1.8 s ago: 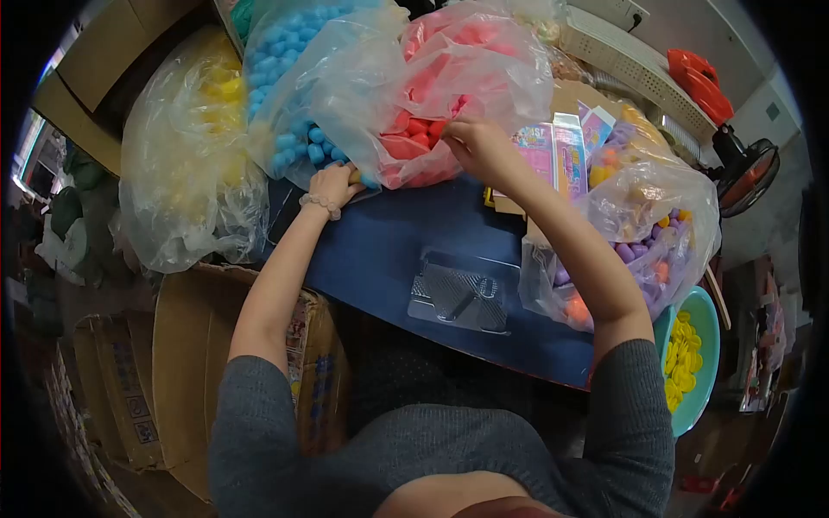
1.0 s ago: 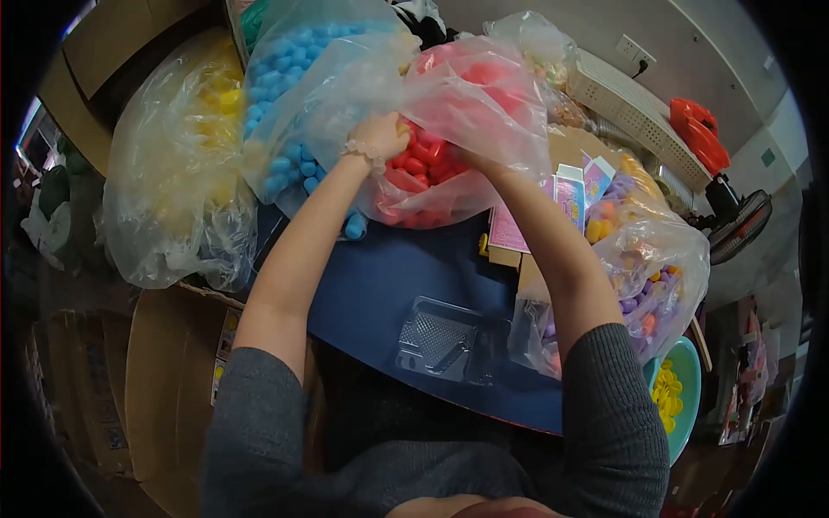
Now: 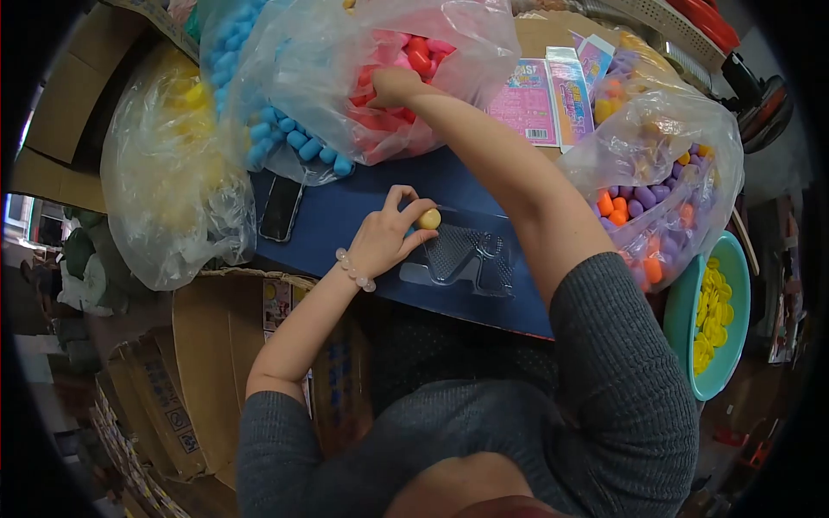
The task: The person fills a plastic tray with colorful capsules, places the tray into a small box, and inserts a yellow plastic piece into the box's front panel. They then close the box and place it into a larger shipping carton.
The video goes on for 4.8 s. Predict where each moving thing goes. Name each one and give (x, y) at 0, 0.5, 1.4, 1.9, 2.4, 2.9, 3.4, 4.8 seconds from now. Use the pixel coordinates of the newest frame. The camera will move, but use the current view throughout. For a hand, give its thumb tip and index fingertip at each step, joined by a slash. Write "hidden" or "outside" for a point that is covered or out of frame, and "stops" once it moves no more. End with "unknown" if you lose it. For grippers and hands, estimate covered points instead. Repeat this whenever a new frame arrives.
blue capsule: (386, 201) (397, 222) hidden hidden (447, 264) stops
purple capsule: hidden hidden hidden hidden hidden (669, 257) (487, 237) (441, 241)
orange capsule: hidden hidden hidden hidden hidden hidden (402, 209) (419, 243)
golden yellow capsule: hidden hidden hidden hidden hidden (657, 282) (509, 248) (463, 244)
left hand: (434, 237)/(428, 211) (424, 223)/(407, 198) (527, 256)/(534, 246) (609, 180)/(621, 159) (637, 135)/(641, 122) (599, 187)/(599, 182) (424, 235)/(422, 203) (214, 182)/(208, 180)
right hand: (366, 107)/(378, 87) (461, 240)/(458, 212) (635, 177)/(639, 169) (663, 196)/(661, 189) (619, 181)/(620, 176) (664, 270)/(668, 250) (496, 260)/(497, 226) (511, 288)/(508, 280)

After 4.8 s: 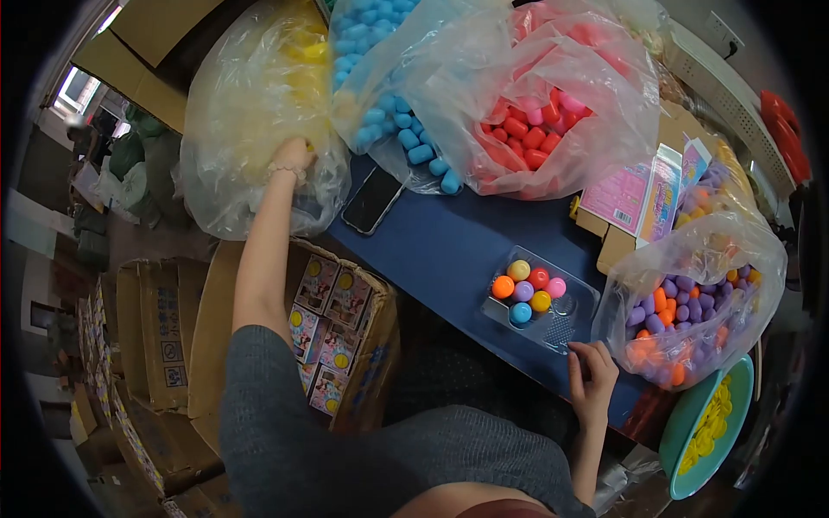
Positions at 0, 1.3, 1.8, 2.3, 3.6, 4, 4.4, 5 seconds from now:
yellow plastic cylinder part: hidden (322, 125) (339, 135) (582, 306) (575, 297) stops
pink printed toy box: (631, 194) (631, 194) (631, 194) (633, 190) (626, 439) (604, 432) (600, 427) (568, 378)
left hand: (307, 146)/(300, 141) (317, 139)/(319, 133) (343, 169)/(343, 162) (612, 203)/(634, 176) (661, 424)/(683, 385) (641, 401)/(665, 383) (635, 402)/(640, 398) (575, 371)/(572, 350)
right hand: (574, 355)/(574, 347) (558, 331)/(563, 314) (352, 168)/(372, 136) (588, 321)/(597, 291) (656, 446)/(684, 416) (649, 424)/(645, 415) (646, 420)/(650, 406) (572, 451)/(611, 401)

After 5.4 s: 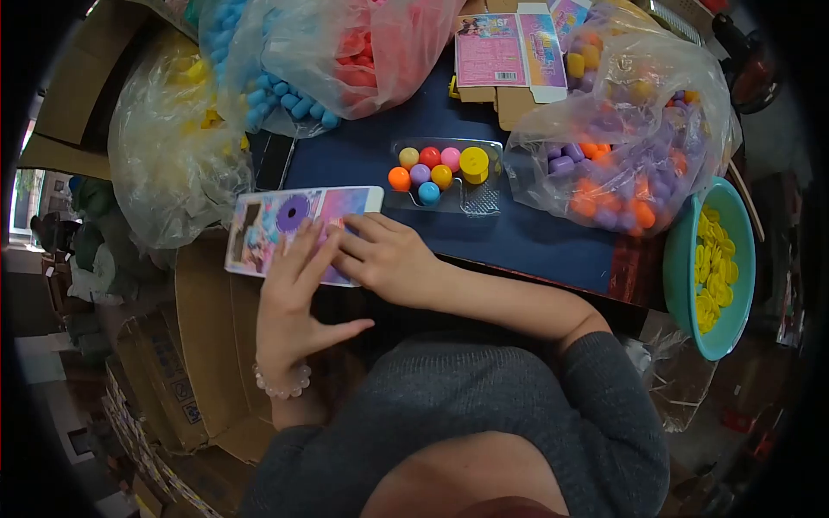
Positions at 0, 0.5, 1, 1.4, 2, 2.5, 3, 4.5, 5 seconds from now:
pale yellow capsule: (408, 158) (410, 159) (410, 174) (409, 186) (409, 206) (407, 196) (407, 196) hidden hidden
blue capsule: (429, 193) (429, 195) (461, 244) hidden hidden hidden hidden hidden hidden
red capsule: (430, 157) (431, 160) (467, 205) hidden hidden hidden hidden hidden hidden
pink capsule: (451, 158) (466, 182) (483, 210) (500, 211) hidden hidden hidden hidden hidden
orange capsule: (399, 179) (400, 179) (398, 194) (397, 207) (395, 228) (390, 216) (390, 216) hidden hidden
golden yellow capsule: (442, 176) (442, 179) (473, 226) (489, 228) hidden hidden hidden hidden hidden
clear plastic tray: (447, 177) (432, 176) (483, 223) (515, 231) hidden hidden hidden hidden hidden
yellow plastic cylinder part: (474, 163) (492, 184) (510, 206) (523, 223) hidden hidden hidden hidden hidden
pink printed toy box: (301, 233) (296, 193) (395, 214) (426, 214) (455, 231) (451, 224) (476, 210) (448, 200) (449, 196)
left hand: (346, 302)/(317, 232) (345, 205)/(332, 172) (444, 255)/(431, 200) (481, 262)/(465, 200) (512, 302)/(532, 227) (437, 264)/(476, 222) (433, 267)/(473, 215) (427, 228)/(446, 175) (426, 223)/(448, 168)
right hand: (370, 263)/(345, 245) (456, 223)/(433, 149) (480, 262)/(479, 191) (537, 224)/(550, 204) (525, 218)/(495, 217) (523, 209)/(489, 205) (691, 272)/(702, 260) (486, 161)/(487, 159) (482, 161)/(482, 159)

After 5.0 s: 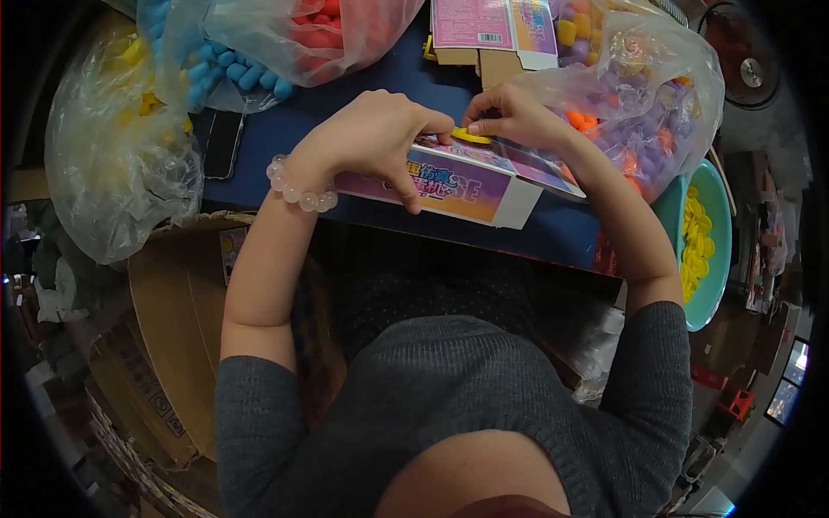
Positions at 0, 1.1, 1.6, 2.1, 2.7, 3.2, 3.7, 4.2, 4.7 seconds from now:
pink printed toy box: (438, 175) (428, 233) (431, 236) (432, 232) (438, 221) (450, 198) (436, 207) (425, 225) (415, 219)
yellow plastic knob disc: (470, 136) (452, 210) (453, 213) (454, 211) (458, 208) hidden hidden hidden hidden
left hand: (412, 208)/(434, 141) (436, 215)/(457, 178) (436, 219)/(446, 176) (438, 216)/(446, 174) (427, 279)/(472, 168) (385, 221)/(393, 159) (398, 229)/(394, 189) (402, 266)/(369, 182) (402, 260)/(365, 185)
right hand: (468, 132)/(467, 129) (469, 221)/(459, 206) (458, 215)/(462, 211) (464, 214)/(469, 204) (467, 200)/(472, 188) (517, 173)/(510, 123) (489, 172)/(488, 147) (458, 267)/(460, 174) (455, 248)/(442, 180)

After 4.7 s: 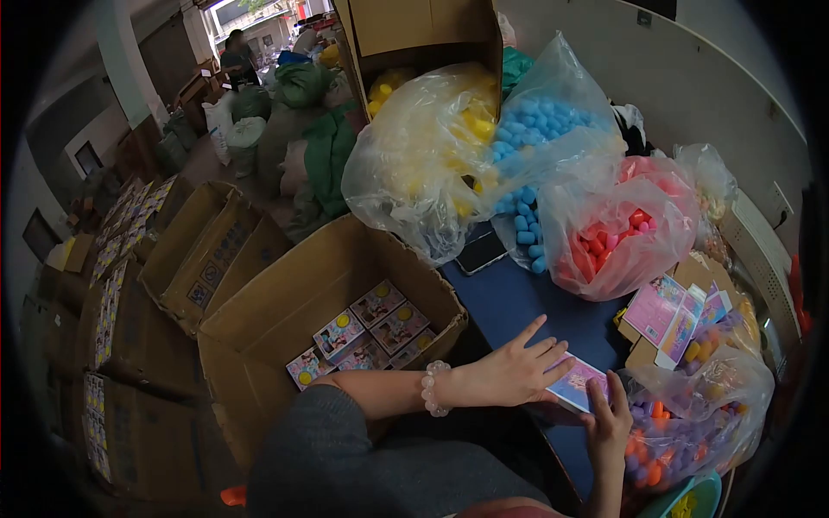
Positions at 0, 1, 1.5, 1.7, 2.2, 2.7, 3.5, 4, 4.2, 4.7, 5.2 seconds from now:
pale yellow capsule: hidden hidden hidden hidden hidden hidden hidden (454, 342) (388, 351) hidden hidden
orange capsule: hidden hidden hidden hidden hidden hidden hidden (434, 340) (366, 354) (316, 378) (332, 377)
pink printed toy box: (574, 387) (564, 393) (567, 395) (582, 403) (601, 399) (599, 395) (575, 393) (444, 386) (388, 393) (339, 376) (347, 363)
yellow plastic knob disc: hidden hidden hidden hidden hidden hidden hidden (459, 390) (407, 389) (351, 366) (349, 347)
left hand: (551, 400)/(571, 356) (405, 156)/(388, 114) (367, 116)/(367, 92) (540, 309)/(564, 271) (563, 412)/(607, 365) (565, 408)/(606, 365) (550, 415)/(568, 366) (424, 340)/(429, 322) (339, 353)/(361, 352) (319, 382)/(318, 386) (333, 372)/(335, 382)
right hand: (576, 413)/(594, 381) (572, 417)/(580, 390) (571, 423)/(584, 390) (587, 415)/(599, 385) (559, 423)/(551, 393) (562, 408)/(547, 376) (574, 428)/(584, 366) (479, 425)/(459, 410) (441, 418)/(418, 401) (542, 397)/(546, 373) (541, 399)/(542, 381)

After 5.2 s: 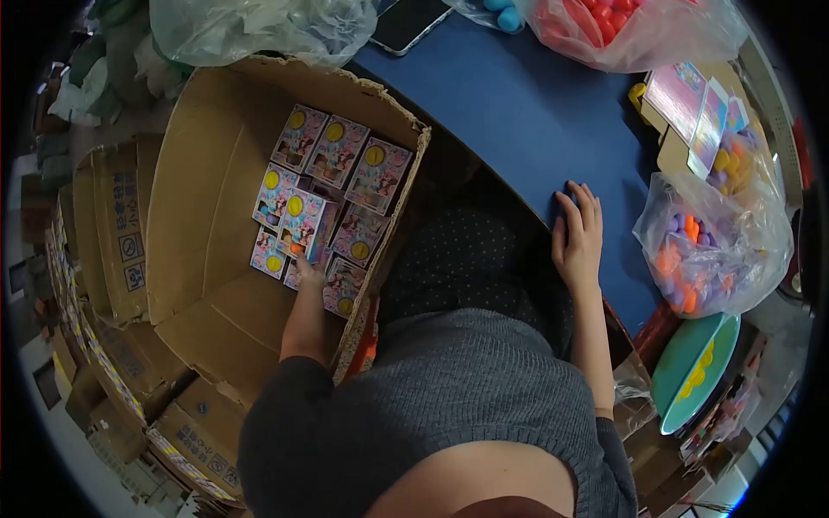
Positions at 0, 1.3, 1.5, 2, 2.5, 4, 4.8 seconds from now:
clear plastic tray: hidden (589, 401) (591, 406) (628, 433) (587, 202) stops
left hand: (293, 245)/(303, 251) (583, 398)/(593, 404) (577, 392)/(585, 399) (597, 382)/(612, 380) (578, 154)/(559, 122) (567, 1)/outside unknown
right hand: (566, 219)/(563, 194) (586, 394)/(584, 394) (593, 399)/(586, 398) (625, 453)/(621, 450) (571, 291)/(552, 272) unknown

